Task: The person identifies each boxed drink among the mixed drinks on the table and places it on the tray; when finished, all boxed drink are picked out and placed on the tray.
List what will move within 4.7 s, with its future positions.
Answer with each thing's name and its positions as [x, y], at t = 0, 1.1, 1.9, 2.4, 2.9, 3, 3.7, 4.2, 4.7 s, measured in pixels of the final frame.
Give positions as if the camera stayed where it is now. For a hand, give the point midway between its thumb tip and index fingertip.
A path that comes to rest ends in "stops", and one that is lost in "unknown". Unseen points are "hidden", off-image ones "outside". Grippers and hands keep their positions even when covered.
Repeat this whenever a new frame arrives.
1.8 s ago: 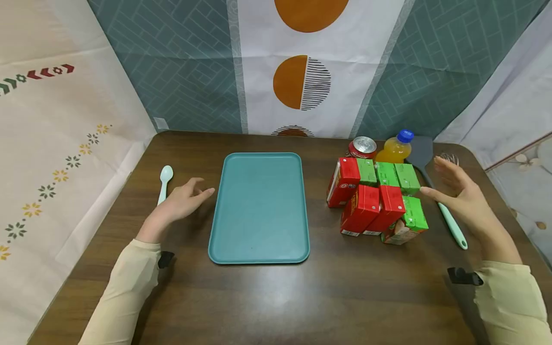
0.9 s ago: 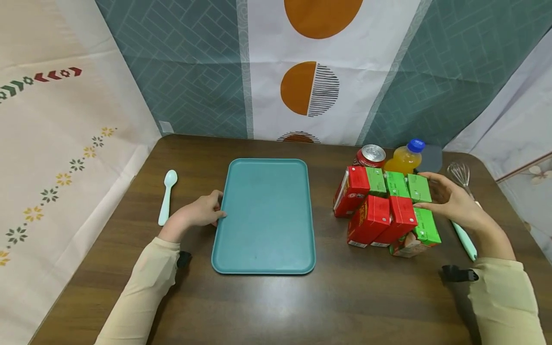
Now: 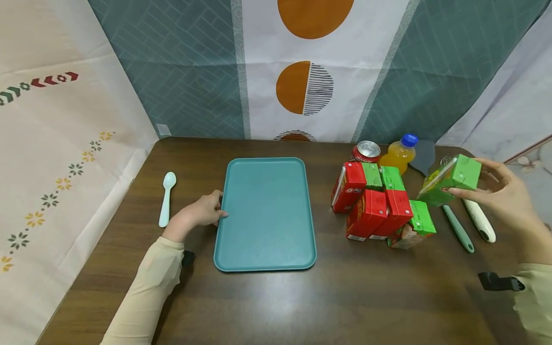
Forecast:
light green juice carton: [450, 180] [331, 155] [251, 171] [240, 167] stops
right hand: [460, 175] [336, 149] [248, 163] [237, 156] [238, 158] [245, 159] [363, 207] [409, 214] [409, 219]

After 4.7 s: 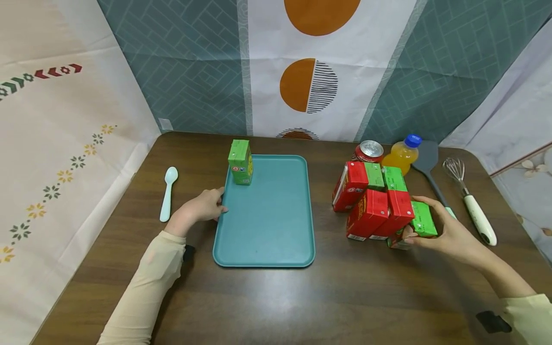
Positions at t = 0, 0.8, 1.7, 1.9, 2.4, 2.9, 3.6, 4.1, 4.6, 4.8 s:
green-topped carton with red fruit print: [415, 224] [432, 253] [336, 225] [308, 213] [277, 181] [266, 168] [262, 164] stops
right hand: [410, 220] [430, 251] [332, 219] [304, 206] [272, 175] [260, 159] [259, 153] [276, 170] [341, 200] [378, 199]

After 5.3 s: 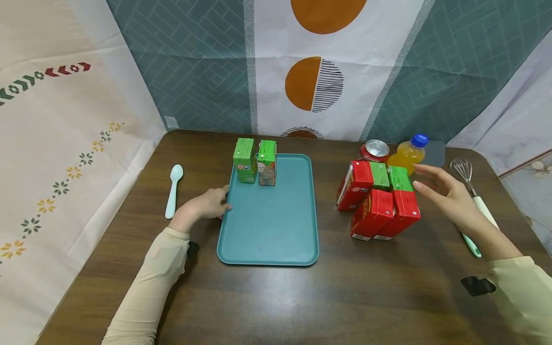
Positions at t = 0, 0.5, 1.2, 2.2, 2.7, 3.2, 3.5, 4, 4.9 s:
green-topped carton with pineapple print: [399, 178] [399, 178] [407, 180] [439, 152] [367, 149] [309, 158] [299, 162] [292, 163] [292, 161]
right hand: [414, 178] [400, 179] [408, 182] [460, 148] [383, 140] [313, 151] [302, 154] [293, 152] [293, 149]

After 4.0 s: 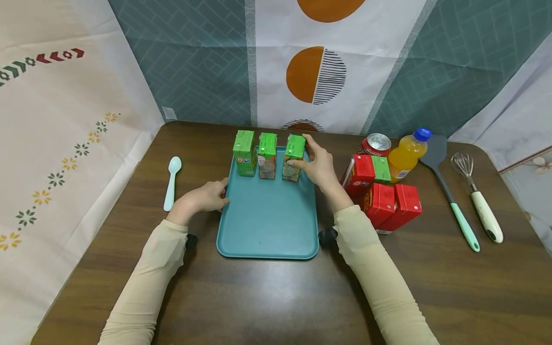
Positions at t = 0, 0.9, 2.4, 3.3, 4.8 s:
red drink carton: [404, 207] [404, 207] [404, 207] [407, 213] [314, 217]
right hand: [293, 146] [294, 142] [393, 191] [403, 209] [314, 212]

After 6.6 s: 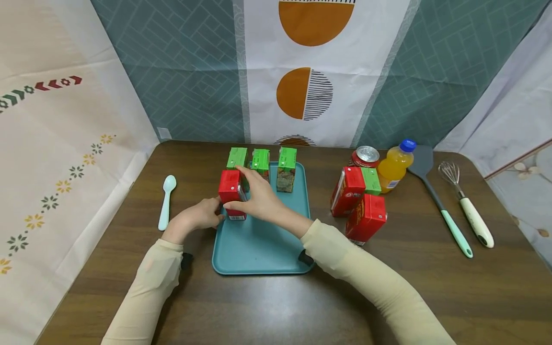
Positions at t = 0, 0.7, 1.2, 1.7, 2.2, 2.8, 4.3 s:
red drink carton: [367, 218] [367, 218] [367, 218] [367, 218] [368, 220] [355, 226] [262, 193]
right hand: [228, 185] [288, 200] [343, 212] [370, 209] [370, 211] [358, 219] [259, 182]

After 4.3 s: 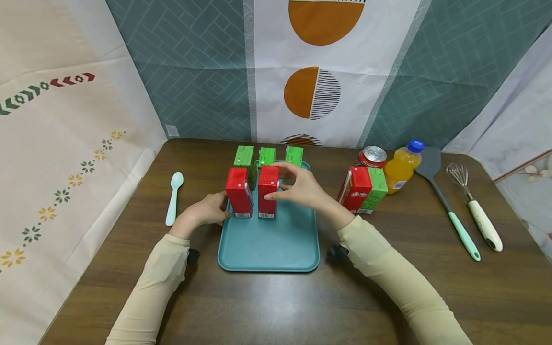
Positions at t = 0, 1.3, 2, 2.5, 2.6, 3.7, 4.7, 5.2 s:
light green juice carton: [374, 190] [374, 190] [374, 190] [374, 190] [374, 190] [382, 190] [396, 214] [364, 212]
right hand: [265, 180] [312, 176] [369, 182] [377, 182] [377, 182] [374, 184] [389, 210] [357, 208]

